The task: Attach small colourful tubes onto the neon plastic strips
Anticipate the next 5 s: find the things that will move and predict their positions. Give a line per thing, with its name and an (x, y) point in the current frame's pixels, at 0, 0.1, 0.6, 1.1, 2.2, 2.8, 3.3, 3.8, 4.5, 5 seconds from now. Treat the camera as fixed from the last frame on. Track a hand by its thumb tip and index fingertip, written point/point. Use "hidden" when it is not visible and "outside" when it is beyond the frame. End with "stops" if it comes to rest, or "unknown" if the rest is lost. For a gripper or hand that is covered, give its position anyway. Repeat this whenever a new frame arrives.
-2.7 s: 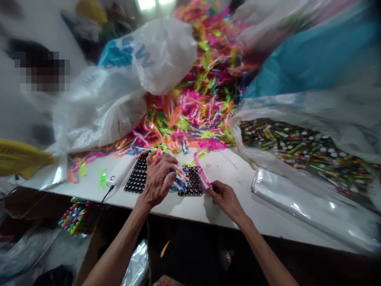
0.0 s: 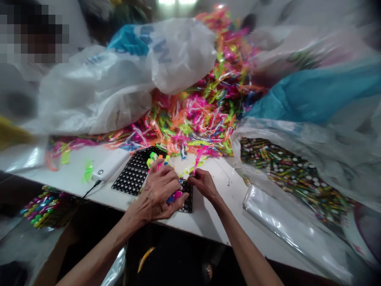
yellow-green neon strip: (186, 170) (186, 170) (198, 163) (209, 159) hidden hidden hidden hidden hidden hidden
blue neon strip: hidden hidden hidden hidden hidden (208, 170) (197, 171) hidden hidden hidden
pink neon strip: hidden hidden hidden hidden hidden (215, 161) (215, 161) (215, 161) (203, 170) hidden
left hand: (184, 193)/(181, 194) (185, 192)/(182, 192) (186, 192)/(189, 167) (185, 189)/(187, 169) (186, 183)/(190, 165) (186, 183)/(189, 164) (185, 183)/(191, 160) (186, 181)/(190, 165) (184, 180)/(192, 164) (187, 179)/(193, 162)
right hand: (192, 178)/(192, 179) (192, 179)/(190, 181) (210, 159)/(203, 158) (193, 180)/(192, 178) (220, 153)/(214, 153) (196, 187)/(196, 186) (191, 187)/(190, 171) (209, 175)/(205, 165) (191, 187)/(191, 181) (192, 183)/(189, 169)

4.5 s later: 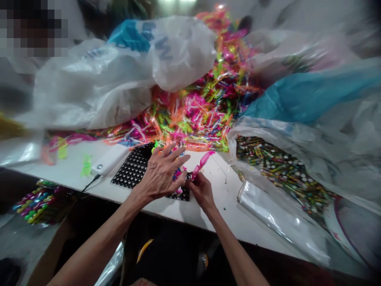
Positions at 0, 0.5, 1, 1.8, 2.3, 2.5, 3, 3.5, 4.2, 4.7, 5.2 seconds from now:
orange neon strip: hidden hidden (201, 149) (202, 171) (197, 169) (194, 174) hidden hidden hidden hidden hidden
orange neon strip: hidden hidden hidden (212, 161) (212, 161) (212, 161) (212, 161) (199, 156) (205, 175) (197, 172) (189, 164)
left hand: (184, 173)/(191, 158) (186, 171)/(193, 156) (187, 170)/(192, 154) (184, 176)/(188, 173) (180, 178)/(180, 178) (181, 178)/(184, 171) (187, 178)/(197, 162) (188, 167)/(184, 166) stops
right hand: (189, 181)/(189, 176) (190, 177)/(188, 165) (216, 154)/(212, 153) (200, 188)/(201, 187) (188, 187)/(186, 189) (189, 190)/(186, 190) (185, 191)/(184, 182) (216, 157)/(211, 158) (189, 187)/(189, 185) (194, 185)/(199, 190) (214, 152)/(210, 152)

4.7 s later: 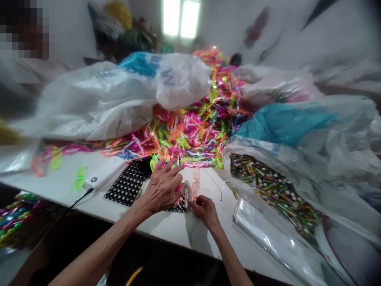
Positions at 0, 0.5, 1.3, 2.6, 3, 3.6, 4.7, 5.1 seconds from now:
orange neon strip: (195, 189) (188, 181) (188, 181) (198, 183) (199, 169) hidden hidden hidden
yellow-green neon strip: hidden hidden hidden hidden (196, 160) (194, 158) (200, 175) hidden
left hand: (185, 183)/(182, 182) (186, 184)/(181, 184) (182, 185)/(180, 184) (173, 198)/(174, 197) (176, 195)/(177, 194) (176, 190)/(178, 190) (178, 188)/(180, 189) (180, 187)/(190, 173)
right hand: (190, 201)/(195, 208) (210, 168)/(206, 168) unknown

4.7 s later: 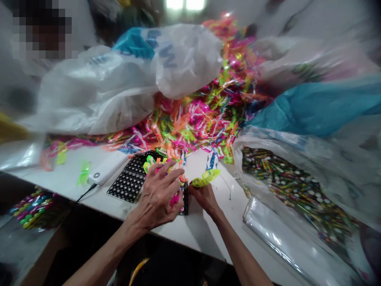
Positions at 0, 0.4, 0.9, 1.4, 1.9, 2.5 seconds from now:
blue and white neon strip: (212, 160) (212, 160) (198, 163) (190, 167) stops
left hand: (179, 192)/(182, 192) (182, 191)/(193, 175) (168, 194)/(176, 188) (173, 185)/(178, 182) (195, 231)/(211, 222) (204, 196)/(211, 183)
right hand: (191, 188)/(191, 191) (187, 188)/(184, 188) (203, 168)/(205, 162) (217, 152)/(219, 145) (220, 188)/(221, 173) (224, 204)/(220, 200)

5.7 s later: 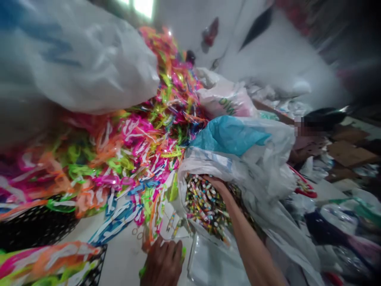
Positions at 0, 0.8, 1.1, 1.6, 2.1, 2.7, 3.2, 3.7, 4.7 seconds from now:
orange neon strip: (147, 238) (147, 238) (147, 238) (147, 238) (147, 238) (147, 238) (167, 261) (183, 258) hidden
left hand: (179, 255)/(183, 243) outside/(170, 280) outside outside outside outside outside (187, 266)/(188, 264) outside

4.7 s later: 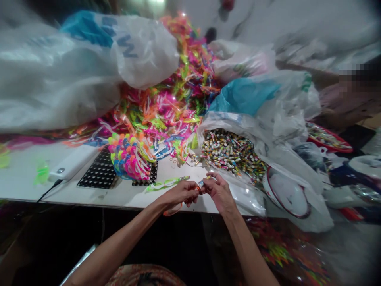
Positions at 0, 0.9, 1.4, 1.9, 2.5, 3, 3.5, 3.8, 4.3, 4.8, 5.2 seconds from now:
blue and white neon strip: (163, 151) (163, 151) (163, 151) (163, 151) (163, 151) (163, 151) (163, 151) (163, 151) (163, 151) (162, 149) (179, 181)
orange neon strip: (174, 209) (173, 203) (177, 181) (177, 181) (177, 181) (177, 181) (177, 181) (177, 181) (177, 181) (177, 181) hidden
orange neon strip: hidden hidden hidden (182, 157) (174, 196) (167, 206) (166, 208) (172, 200) (175, 191) stops
small colourful tube: (201, 184) (197, 187) (189, 175) (189, 175) (189, 175) (189, 175) (189, 175) (189, 175) (189, 175) (189, 175) hidden
small colourful tube: hidden (209, 183) (213, 176) (207, 174) (199, 171) (198, 180) (195, 188) (195, 189) (188, 182) (188, 182) hidden
left hand: (202, 193)/(198, 196) (199, 187)/(196, 199) (189, 157)/(189, 158) (189, 147)/(188, 147) (191, 173)/(192, 177) (189, 193)/(195, 191) (196, 189)/(193, 201) (195, 186)/(191, 199) (187, 164)/(185, 166) (175, 153)/(178, 151) (194, 165)/(194, 166)
right hand: (205, 179)/(208, 175) (203, 185)/(206, 181) (204, 175)/(207, 169) (197, 157)/(194, 155) (203, 168)/(199, 170) (201, 177)/(199, 178) (197, 183)/(196, 187) (196, 182)/(195, 186) (198, 160)/(197, 162) (196, 161)/(195, 161) (202, 161)/(200, 156)

